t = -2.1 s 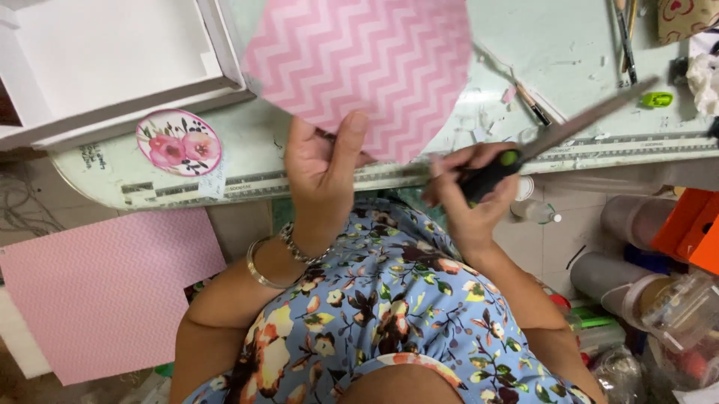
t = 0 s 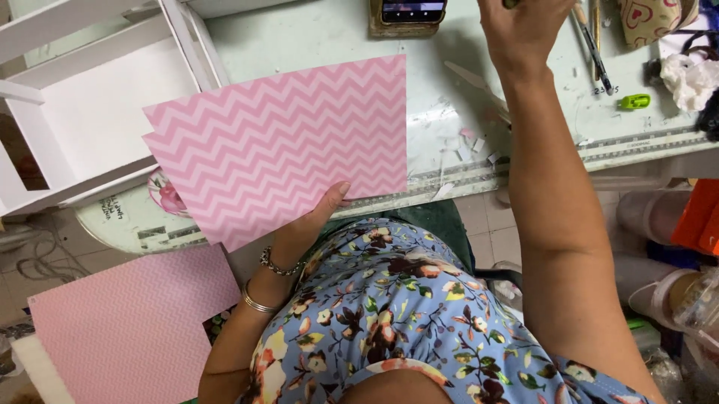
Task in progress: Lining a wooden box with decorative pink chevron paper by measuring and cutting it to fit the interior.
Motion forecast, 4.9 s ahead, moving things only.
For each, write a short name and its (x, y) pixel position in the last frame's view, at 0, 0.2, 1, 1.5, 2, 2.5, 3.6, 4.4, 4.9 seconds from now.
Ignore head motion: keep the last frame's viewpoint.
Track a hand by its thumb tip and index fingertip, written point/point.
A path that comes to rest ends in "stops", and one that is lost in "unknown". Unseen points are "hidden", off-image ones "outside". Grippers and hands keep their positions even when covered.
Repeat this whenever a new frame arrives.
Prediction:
pink chevron paper sheet: (286, 148) (290, 150) (293, 149) (233, 135) (232, 133) (217, 140) (230, 132) (223, 129) (221, 133)
black and green scissors: hidden hidden (491, 5) (518, 55) (455, 184) (419, 198) (410, 201) stops
left hand: (327, 214)/(348, 191) (320, 204)/(345, 190) (325, 212)/(350, 191) (317, 166)/(318, 163) (330, 174)/(338, 162) (334, 169)/(351, 156) (337, 161)/(380, 151) (327, 165)/(376, 153) (325, 165)/(375, 157)

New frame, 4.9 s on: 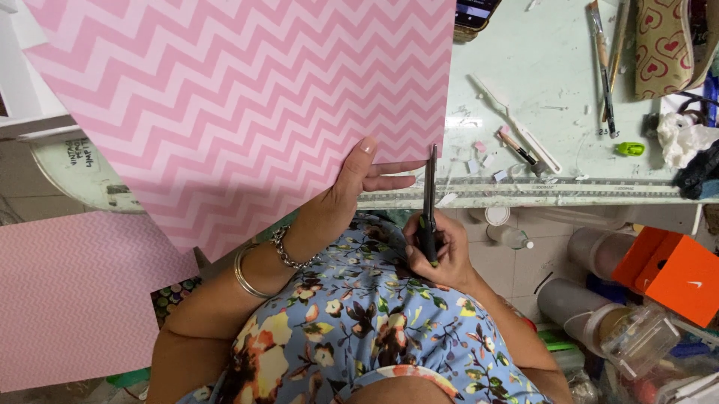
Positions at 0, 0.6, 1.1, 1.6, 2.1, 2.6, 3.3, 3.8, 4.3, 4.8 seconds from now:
pink chevron paper sheet: (256, 95) (256, 96) (255, 95) (254, 92) (470, 230) (459, 75) (450, 69) (483, 85) (452, 69) (450, 67)
black and green scissors: (429, 206) (428, 206) (428, 205) (429, 205) (419, 210) (409, 216) stops
left hand: (367, 156)/(411, 156) (366, 154)/(411, 158) (367, 155)/(412, 156) (377, 156)/(418, 159) (373, 145)/(365, 119) (375, 124)/(374, 146) (373, 120)/(375, 143) (368, 123)/(379, 127) (373, 118)/(377, 142) (372, 119)/(375, 146)
right hand: (403, 245)/(404, 231) (401, 245)/(403, 231) (402, 243)/(403, 230) (402, 243)/(404, 231) (399, 256)/(392, 239) (392, 254)/(386, 239) stops

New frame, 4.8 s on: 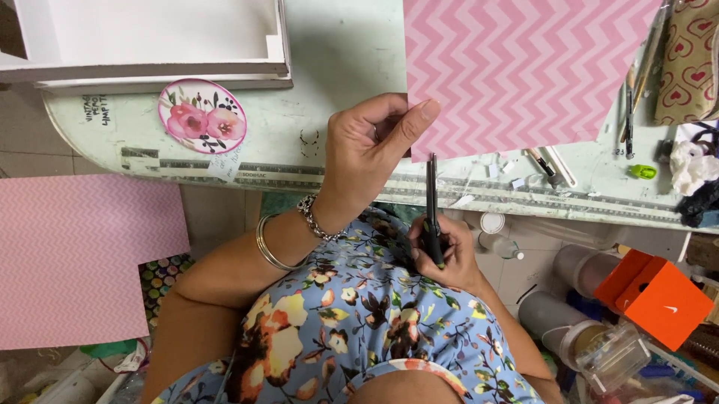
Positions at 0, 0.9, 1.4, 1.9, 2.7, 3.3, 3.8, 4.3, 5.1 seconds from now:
pink chevron paper sheet: (522, 65) (522, 64) (496, 60) (409, 85) (428, 91) (418, 89) (445, 101) (470, 118) (338, 47)
black and green scissors: (433, 210) (431, 210) (429, 224) (546, 175) (545, 184) (574, 193) (672, 187) (590, 144) (528, 182)
left hand: (431, 108)/(426, 137) (430, 111)/(426, 135) (421, 119)/(420, 130) (421, 177)/(389, 103) (440, 169)/(402, 103) (436, 162)/(396, 98) (439, 196)/(410, 156) (399, 244)/(407, 208) (427, 168)/(419, 172)
right hand: (409, 248)/(409, 236) (409, 248)/(410, 236) (412, 250)/(416, 244) (457, 193)/(490, 188) (461, 185)/(494, 191) (485, 184)/(517, 193) (596, 174)/(611, 188) (503, 161)/(541, 161) (465, 222)/(490, 185)

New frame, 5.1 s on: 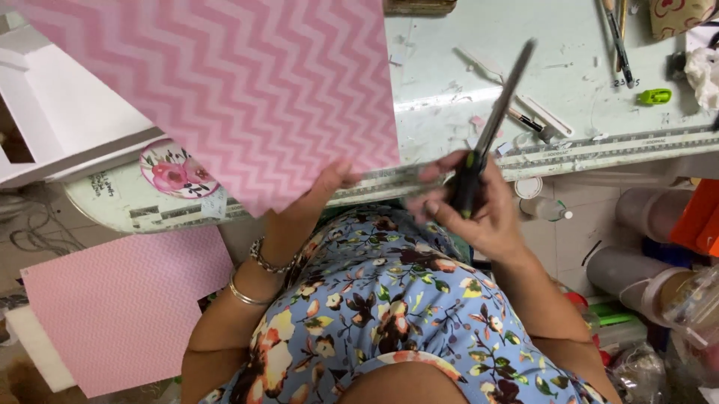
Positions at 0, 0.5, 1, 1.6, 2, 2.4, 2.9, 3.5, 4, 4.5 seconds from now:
pink chevron paper sheet: (253, 79) (282, 76) (293, 73) (297, 75) (298, 75) (297, 75) (300, 73) (299, 73) (301, 72) (251, 76)
black and green scissors: (481, 151) (422, 196) (417, 194) (418, 194) (418, 194) (419, 194) (419, 194) (420, 194) (420, 194) (411, 215)
left hand: (371, 166)/(376, 168) (342, 137)/(377, 128) (348, 141)/(386, 135) (352, 149)/(390, 138) (353, 154)/(389, 140) (352, 161)/(384, 133) (356, 160)/(388, 136) (357, 157)/(392, 139) (358, 158)/(391, 140) (328, 140)/(327, 152)
right hand: (429, 207)/(442, 165) (406, 239)/(401, 219) (396, 235)/(394, 222) (395, 235)/(394, 222) (395, 235)/(395, 222) (397, 235)/(396, 224) (398, 236)/(396, 225) (397, 237)/(397, 226) (399, 237)/(396, 227) (404, 246)/(397, 234)

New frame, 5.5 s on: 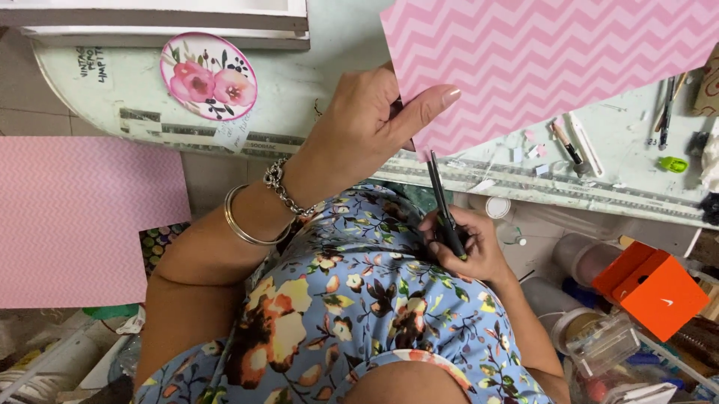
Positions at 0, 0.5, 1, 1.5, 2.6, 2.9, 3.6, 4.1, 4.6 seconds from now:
pink chevron paper sheet: (539, 50) (547, 46) (550, 48) (552, 46) (559, 45) (560, 45) (528, 30) (435, 13) outside
black and green scissors: (442, 205) (441, 203) (442, 204) (442, 204) (442, 202) (444, 203) (463, 211) (540, 169) (504, 161)
left hand: (450, 98)/(371, 124) (450, 101)/(371, 122) (453, 100)/(375, 122) (454, 99)/(380, 126) (456, 102)/(378, 124) (457, 104)/(381, 129) (454, 91)/(398, 140) (454, 163)/(427, 190) (391, 159)/(386, 161)
right hand: (432, 243)/(423, 230) (431, 243)/(423, 230) (430, 243)/(423, 232) (430, 243)/(423, 233) (429, 241)/(422, 232) (429, 241)/(422, 232) (437, 243)/(435, 230) (450, 189)/(485, 185) (438, 182)/(461, 181)

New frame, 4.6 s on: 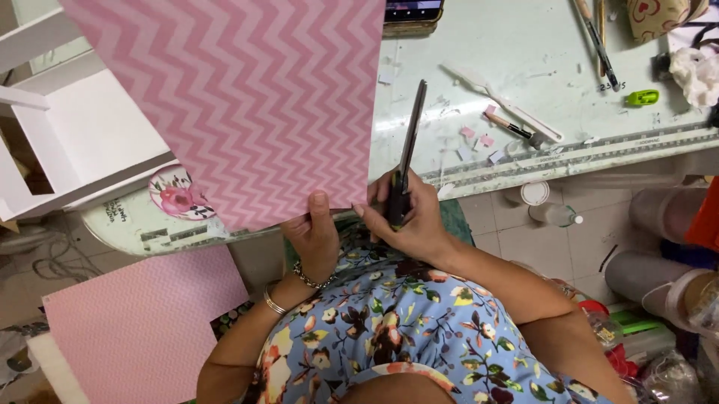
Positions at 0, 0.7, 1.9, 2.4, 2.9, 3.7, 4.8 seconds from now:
pink chevron paper sheet: (253, 95) (273, 99) (280, 107) (286, 115) (293, 122) (294, 120) (326, 129)
black and green scissors: (404, 168) (415, 156) (421, 159) (427, 159) (427, 155) (434, 163) (476, 122)
left hand: (334, 199)/(334, 201) (347, 200)/(314, 179) (354, 199)/(316, 174) (359, 200)/(317, 172) (355, 197)/(309, 173) (360, 196)/(306, 167) (360, 204)/(338, 188)
right hand: (357, 206)/(376, 198) (358, 193)/(378, 188) (361, 191)/(384, 188) (364, 190)/(388, 190) (361, 184)/(388, 185) (365, 185)/(394, 187) (452, 130)/(476, 109)

